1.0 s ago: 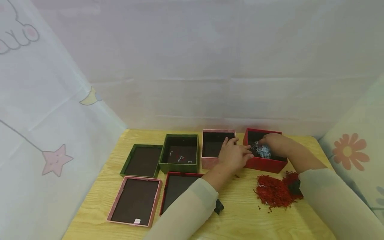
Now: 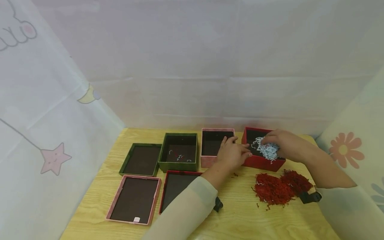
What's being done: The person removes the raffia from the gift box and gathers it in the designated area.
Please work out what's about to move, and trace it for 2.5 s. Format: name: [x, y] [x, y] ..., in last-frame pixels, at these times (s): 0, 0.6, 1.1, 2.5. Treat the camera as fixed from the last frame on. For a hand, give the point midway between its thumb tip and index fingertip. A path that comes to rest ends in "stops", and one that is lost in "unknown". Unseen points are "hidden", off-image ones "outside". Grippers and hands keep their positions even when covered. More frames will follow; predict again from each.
light blue shredded raffia: [267, 149] [266, 165] [255, 182] hidden
right hand: [265, 147] [264, 164] [252, 181] unknown

